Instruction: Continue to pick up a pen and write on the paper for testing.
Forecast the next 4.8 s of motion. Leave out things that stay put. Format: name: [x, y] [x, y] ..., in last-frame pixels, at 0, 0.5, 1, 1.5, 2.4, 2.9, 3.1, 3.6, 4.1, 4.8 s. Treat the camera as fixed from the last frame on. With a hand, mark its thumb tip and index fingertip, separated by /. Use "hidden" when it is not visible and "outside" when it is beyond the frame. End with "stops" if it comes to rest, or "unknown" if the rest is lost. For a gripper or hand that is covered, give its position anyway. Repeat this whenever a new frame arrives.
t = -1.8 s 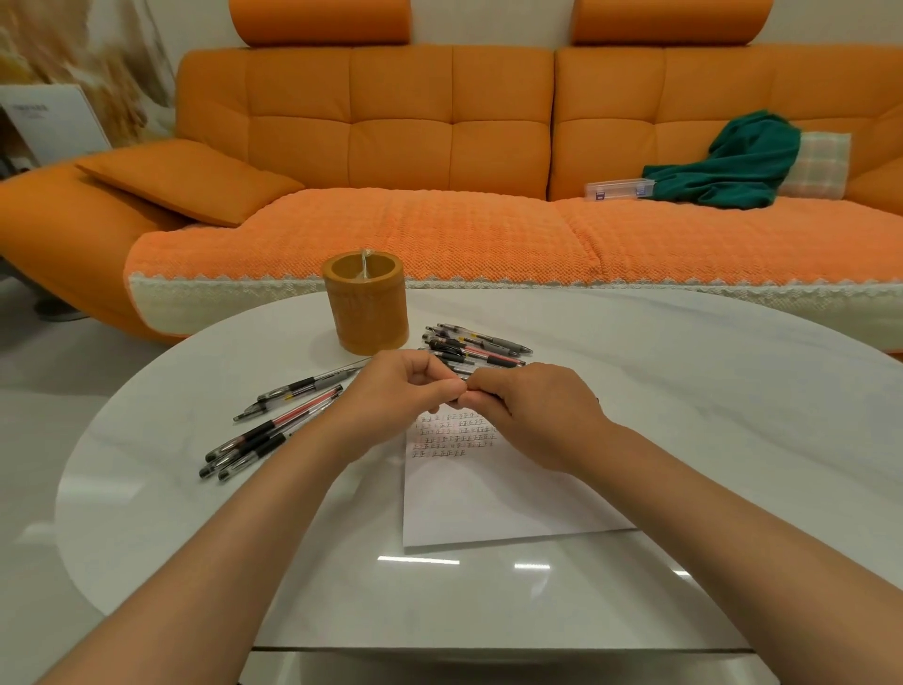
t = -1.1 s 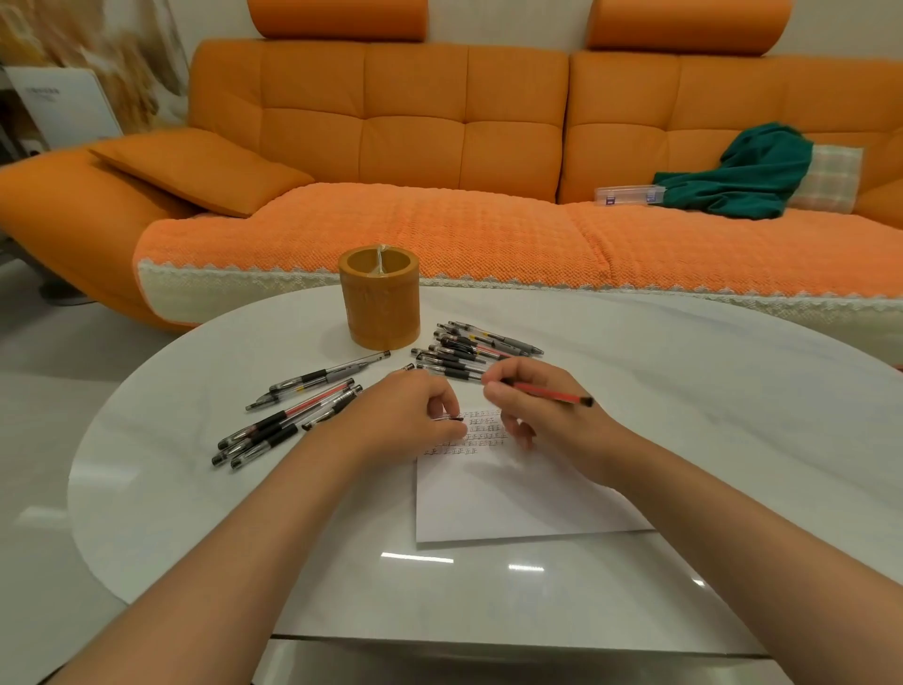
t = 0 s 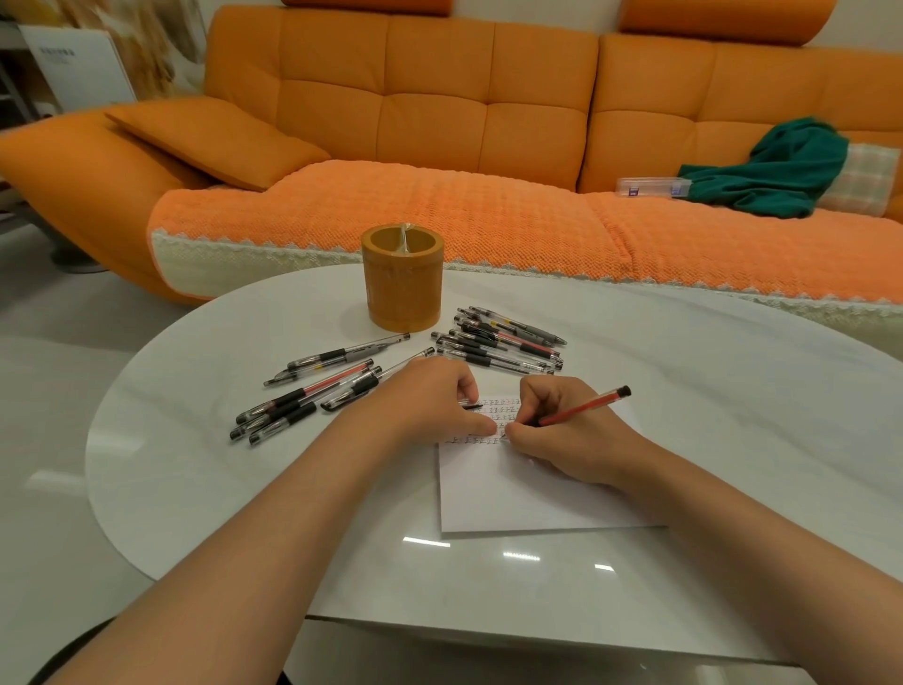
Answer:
red gel pen with black grip: [576, 410] [578, 411] [577, 413] [577, 413] [559, 400] [539, 384] [536, 385] [547, 393] [549, 394] [505, 375]
clear pen cap with black clip: [471, 407] [471, 407] [472, 407] [471, 407] [469, 404] [474, 389] [482, 391] [500, 411] [491, 389] [479, 362]
left hand: [498, 424]/[477, 396] [498, 424]/[477, 396] [498, 424]/[477, 397] [498, 423]/[477, 396] [483, 416]/[477, 385] [470, 395]/[472, 380] [478, 400]/[479, 382] [519, 384]/[512, 405] [517, 398]/[516, 412] [480, 359]/[480, 358]
right hand: [512, 431]/[529, 429] [514, 431]/[534, 430] [515, 435]/[534, 432] [511, 435]/[529, 433] [570, 369]/[527, 343] [531, 384]/[515, 378] [525, 383]/[509, 379] [482, 415]/[531, 421] [486, 401]/[552, 416] [517, 393]/[494, 363]

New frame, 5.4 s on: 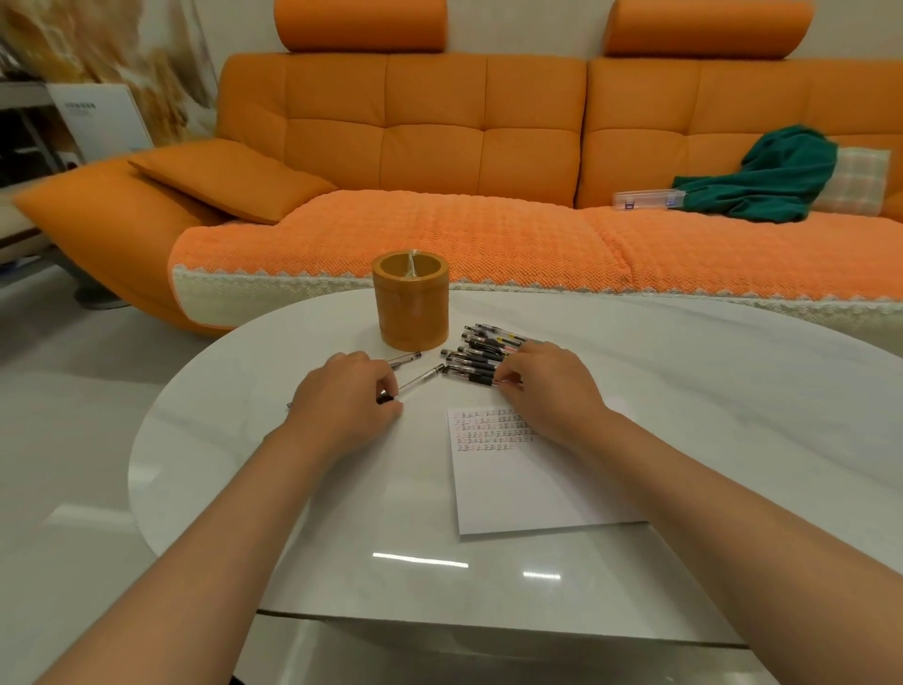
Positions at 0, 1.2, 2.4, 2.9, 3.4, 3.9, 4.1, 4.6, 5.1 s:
red gel pen with black grip: [487, 379] hidden hidden [522, 380] stops
clear gel pen with black grip: [409, 384] [428, 397] [575, 407] [558, 404] [591, 398] [587, 406] [586, 410] stops
left hand: [402, 395]/[396, 387] [431, 392]/[436, 386] [535, 405]/[530, 405] [506, 407]/[502, 403] [505, 430]/[494, 410] stops
right hand: [507, 373]/[495, 375] [486, 391]/[470, 386] [531, 398]/[539, 414] [547, 394]/[527, 377] [526, 397]/[518, 389] [529, 436]/[539, 433] [527, 435]/[541, 434] stops

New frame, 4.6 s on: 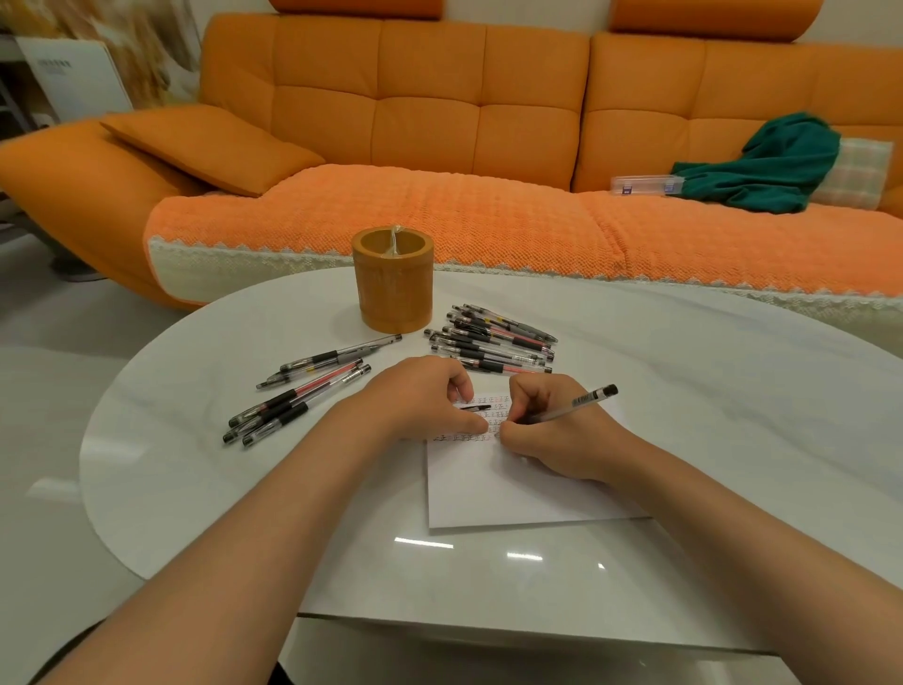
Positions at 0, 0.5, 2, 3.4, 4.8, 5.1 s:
clear gel pen with black grip: [564, 408] [568, 407] [577, 370] [522, 378] [464, 364] [471, 365]
clear gel pen with black grip: [303, 407] [303, 407] [303, 407] [303, 407] hidden [350, 374]
clear pen cap with black clip: [476, 408] [477, 408] [474, 407] [482, 378] hidden hidden
left hand: [488, 422]/[473, 396] [489, 422]/[472, 395] [487, 419]/[474, 396] [482, 375]/[481, 393] [433, 350]/[440, 351] [360, 370]/[361, 364]
right hand: [506, 429]/[524, 426] [504, 431]/[525, 428] [532, 370]/[512, 358] [514, 379]/[495, 359] [476, 371]/[460, 357] [479, 358]/[469, 345]

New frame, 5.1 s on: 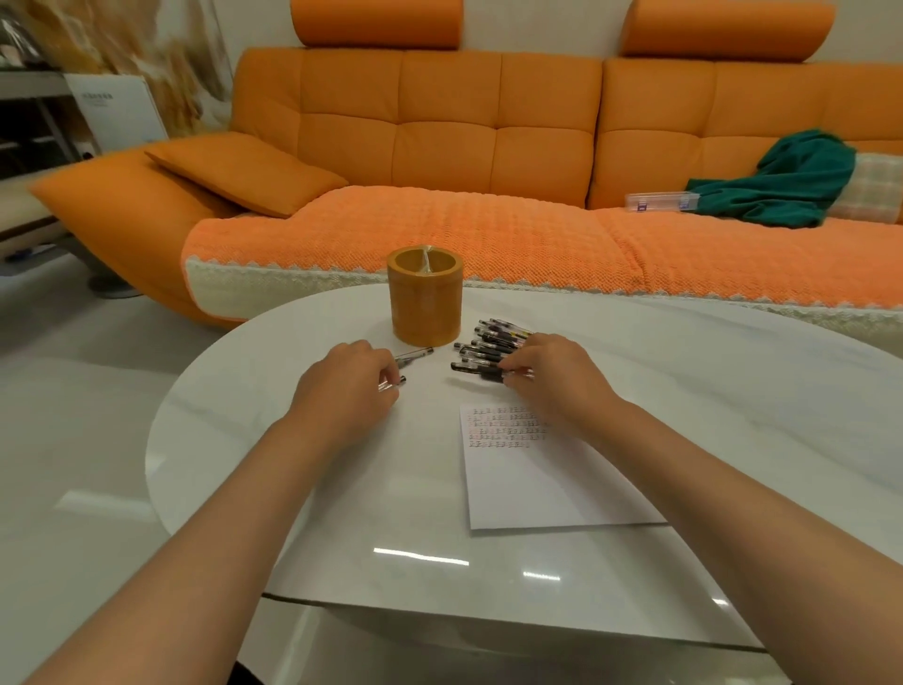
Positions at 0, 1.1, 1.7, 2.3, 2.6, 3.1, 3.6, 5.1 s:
clear gel pen with black grip: [391, 384] [471, 379] [538, 392] [566, 401] [593, 401] [603, 400] [613, 398] [607, 414]
left hand: [397, 382]/[398, 376] [468, 376]/[472, 366] [505, 395]/[512, 381] [531, 396]/[533, 401] [531, 398]/[531, 401] [505, 409]/[505, 405] [515, 429]/[499, 405] [530, 430]/[512, 405]
right hand: [509, 370]/[499, 358] [483, 378]/[468, 373] [533, 388]/[516, 382] [530, 404]/[535, 416] [531, 398]/[538, 408] [570, 394]/[547, 402] [546, 399]/[538, 404] [539, 438]/[558, 438]

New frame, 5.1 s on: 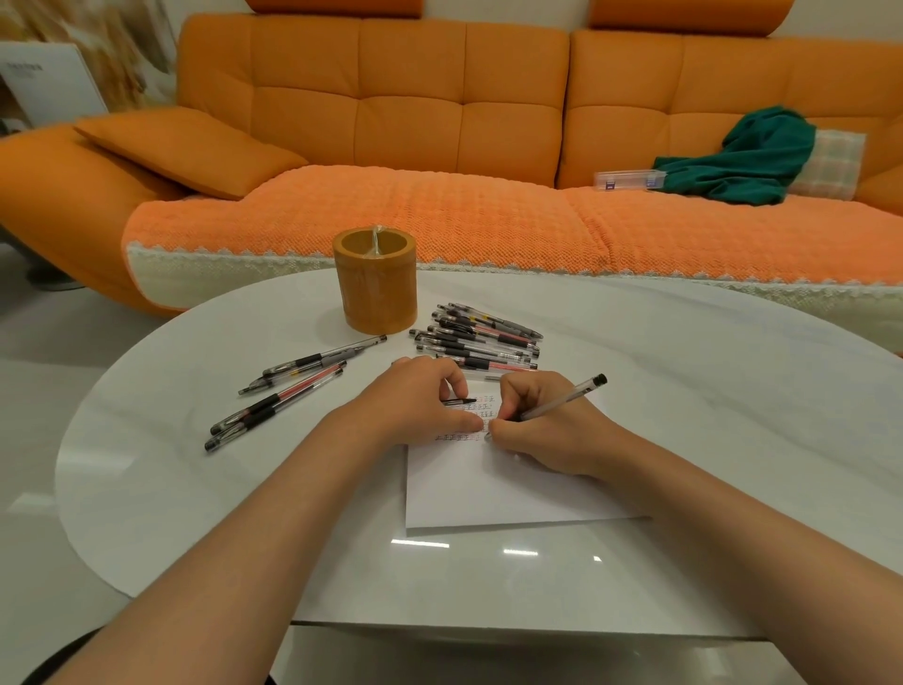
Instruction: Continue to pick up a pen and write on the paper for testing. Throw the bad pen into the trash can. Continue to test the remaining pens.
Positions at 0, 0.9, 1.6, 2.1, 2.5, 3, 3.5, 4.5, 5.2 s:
clear gel pen with black grip: [555, 403] [560, 395] [534, 384] [531, 383] [524, 392] [618, 435] [864, 465] outside hidden
clear pen cap with black clip: [460, 401] [456, 403] [466, 387] [472, 382] [492, 398] [644, 422] [822, 449] hidden hidden
left hand: [485, 419]/[467, 393] [465, 414]/[466, 393] [463, 383]/[475, 380] [472, 375]/[483, 374] [489, 392]/[499, 399] [576, 444]/[587, 454] [808, 447]/[820, 444] outside [598, 391]/[589, 387]
right hand: [494, 427]/[512, 427] [515, 388]/[495, 384] [523, 383]/[507, 375] [523, 384]/[507, 375] [512, 394]/[497, 385] [552, 448]/[618, 457] [866, 476]/[848, 457] outside [635, 383]/[623, 390]

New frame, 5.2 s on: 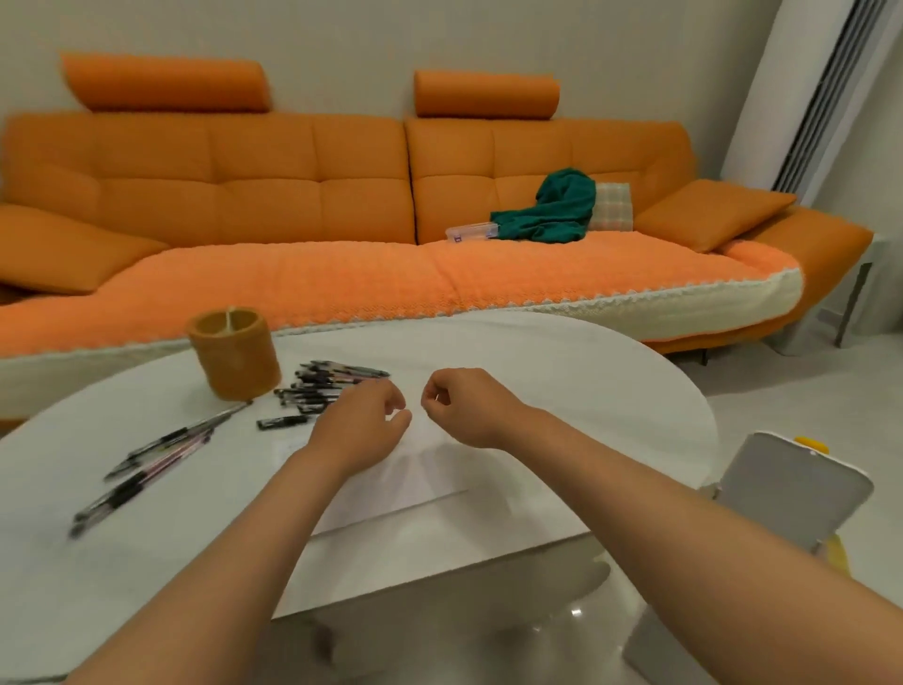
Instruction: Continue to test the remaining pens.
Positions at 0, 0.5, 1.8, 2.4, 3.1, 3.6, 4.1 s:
black gel pen with clear barrel: [137, 489] [167, 465] [303, 420] [334, 411] [348, 427] [350, 446] [381, 419]
left hand: [409, 407]/[405, 406] [145, 470]/[142, 460] [297, 422]/[289, 423] [316, 412]/[317, 409] [309, 434]/[308, 429] [320, 450]/[308, 439] [318, 454]/[309, 439]
right hand: [427, 395]/[424, 403] [192, 443]/[176, 436] [303, 420]/[303, 423] [322, 412]/[322, 418] [317, 427]/[311, 410] [363, 418]/[313, 407] [341, 445]/[337, 443]

